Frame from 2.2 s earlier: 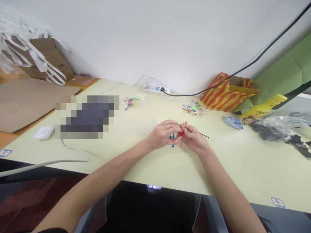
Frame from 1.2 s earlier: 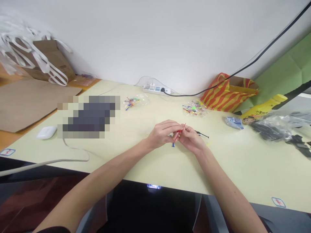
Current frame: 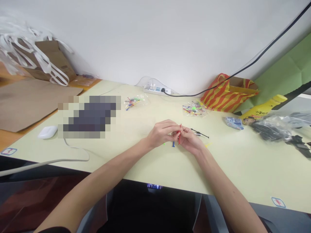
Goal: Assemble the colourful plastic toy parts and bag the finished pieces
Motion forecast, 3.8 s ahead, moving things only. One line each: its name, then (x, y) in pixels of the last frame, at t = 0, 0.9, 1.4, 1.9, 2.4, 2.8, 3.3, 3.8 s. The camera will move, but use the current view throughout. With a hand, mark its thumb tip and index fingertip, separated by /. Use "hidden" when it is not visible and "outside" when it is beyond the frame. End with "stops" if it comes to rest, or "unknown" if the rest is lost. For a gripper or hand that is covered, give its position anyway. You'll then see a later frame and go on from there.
red plastic arrow stick: (180, 134) (180, 133) (178, 129) (179, 128) (178, 127) (177, 126) (178, 126) (175, 125)
left hand: (179, 133)/(183, 132) (179, 133)/(183, 133) (177, 131)/(181, 129) (177, 131)/(181, 128) (176, 129)/(177, 127) (176, 129)/(177, 126) (175, 130)/(180, 127) (174, 129)/(175, 128)

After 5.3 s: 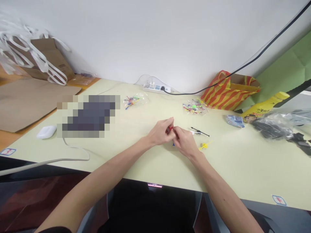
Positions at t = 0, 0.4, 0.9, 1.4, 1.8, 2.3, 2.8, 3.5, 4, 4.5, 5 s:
red plastic arrow stick: (172, 129) (179, 124) (188, 116) (186, 120) (188, 143) (182, 136) (179, 141) stops
white plastic arrow stick: (194, 133) (194, 133) (194, 133) (194, 133) (194, 133) (194, 133) (194, 133) (186, 130) (191, 126) (194, 124) (191, 130)
white round plastic piece: (192, 133) (192, 133) (192, 133) (192, 133) (192, 133) (192, 133) (192, 133) (188, 131) (189, 126) (191, 124) (189, 130)
blue plastic arrow stick: (173, 144) (173, 144) (173, 144) (173, 144) (173, 144) (173, 144) (173, 144) (173, 144) (170, 137) (180, 141) (180, 141)
left hand: (172, 132)/(171, 131) (170, 133)/(170, 131) (171, 129)/(173, 128) (181, 135)/(177, 132) (179, 133)/(184, 132) (179, 138)/(179, 136) (185, 140)/(186, 138) (181, 144)/(179, 143) (178, 142)/(181, 139) (183, 136)/(186, 130) (186, 137)/(190, 130)
right hand: (174, 135)/(171, 134) (171, 135)/(170, 136) (191, 123)/(188, 125) (193, 125)/(191, 124) (193, 147)/(191, 148) (184, 137)/(184, 141) (196, 131)/(195, 132) (189, 133)/(193, 136) (190, 129)/(191, 130) (193, 127)/(193, 122) (189, 132)/(189, 128)

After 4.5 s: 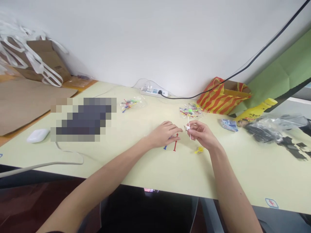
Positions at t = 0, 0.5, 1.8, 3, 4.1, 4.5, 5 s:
white plastic arrow stick: (189, 128) (186, 134) (182, 136) (191, 134) (184, 141) stops
white round plastic piece: (187, 128) (185, 134) (179, 136) (182, 135) stops
blue plastic arrow stick: (165, 147) (165, 147) (165, 147) (165, 147) (165, 147) (178, 145) (170, 141)
left hand: (180, 140)/(182, 134) (182, 141)/(186, 134) (179, 138)/(181, 136) (184, 141)/(183, 135) (175, 128)/(176, 125) (172, 145)/(174, 145) (166, 139)/(167, 145)
right hand: (189, 131)/(189, 126) (185, 136)/(185, 132) (181, 133)/(182, 134) (191, 130)/(191, 132) (190, 128)/(193, 131) (197, 123)/(199, 126) (189, 139)/(187, 137)

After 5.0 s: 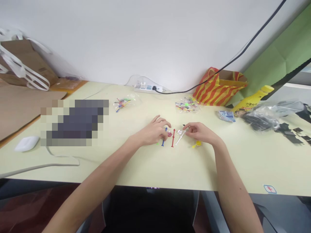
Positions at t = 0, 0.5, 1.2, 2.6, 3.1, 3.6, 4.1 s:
white plastic arrow stick: (181, 137) (177, 143) stops
black plastic arrow stick: (186, 126) (188, 127) (186, 124) (174, 132) (170, 133) (168, 131) (164, 130)
black round plastic piece: (190, 129) (190, 128) (186, 123) (178, 129) (177, 129) stops
left hand: (162, 136)/(164, 142) (167, 133)/(168, 140) (177, 133)/(182, 127) (177, 133)/(182, 128) (178, 134)/(181, 127) (176, 131)/(179, 126) (175, 130)/(180, 125)
right hand: (186, 135)/(184, 133) (190, 126)/(188, 124) (185, 127)/(185, 123) (179, 128)/(179, 128) (180, 129)/(179, 128) (178, 127)/(179, 126) (178, 126)/(178, 125)

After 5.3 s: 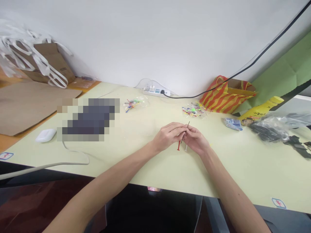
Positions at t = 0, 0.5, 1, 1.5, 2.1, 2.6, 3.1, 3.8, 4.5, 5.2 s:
black plastic arrow stick: (186, 132) (183, 131) (184, 128) (184, 128) (185, 129) (185, 129) (183, 126) (181, 125) (180, 128) (183, 132)
left hand: (185, 134)/(188, 132) (181, 133)/(186, 129) (182, 133)/(187, 130) (182, 133)/(188, 129) (183, 134)/(189, 130) (183, 136)/(190, 132) (184, 135)/(185, 130) (180, 131)/(181, 128) (181, 136)/(182, 130) (183, 137)/(182, 132)
right hand: (185, 130)/(183, 129) (184, 131)/(182, 130) (182, 135)/(182, 129) (182, 135)/(183, 130) (185, 135)/(184, 131) (185, 134)/(187, 130) (184, 130)/(183, 132) (182, 130)/(182, 133) (181, 135)/(179, 135) (182, 134)/(181, 137)

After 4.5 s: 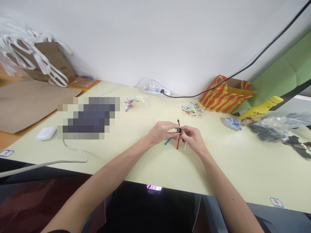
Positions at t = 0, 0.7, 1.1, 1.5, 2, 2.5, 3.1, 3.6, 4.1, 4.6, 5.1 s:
black plastic arrow stick: (179, 127) (181, 131) (199, 121) (199, 133) (195, 139) (195, 139) (195, 139) (195, 139) (195, 139) (195, 139) hidden
black round plastic piece: (179, 130) (178, 131) (179, 129) (193, 134) (192, 137) (189, 137) (189, 137) (189, 137) (189, 137) (189, 137) hidden
yellow plastic arrow stick: hidden hidden (202, 149) (202, 149) (202, 149) (205, 153) (194, 151) (194, 153) (198, 154) (218, 158) hidden
yellow round plastic piece: hidden hidden (203, 148) (203, 148) (203, 148) (205, 150) (194, 152) (193, 151) (196, 153) (188, 143) hidden
left hand: (179, 135)/(181, 129) (182, 136)/(181, 131) (181, 134)/(182, 130) (195, 140)/(195, 135) (195, 142)/(196, 133) (181, 136)/(183, 135) (191, 154)/(193, 149) (191, 155)/(193, 149) (195, 158)/(196, 151) (190, 148)/(189, 141) (204, 141)/(203, 143)
right hand: (180, 134)/(178, 134) (181, 133)/(179, 136) (198, 125)/(196, 125) (198, 135)/(198, 130) (206, 137)/(202, 139) (204, 151)/(205, 152) (192, 153)/(196, 146) (194, 151)/(193, 153) (196, 151)/(195, 151) (221, 154)/(213, 159) (209, 140)/(209, 141)

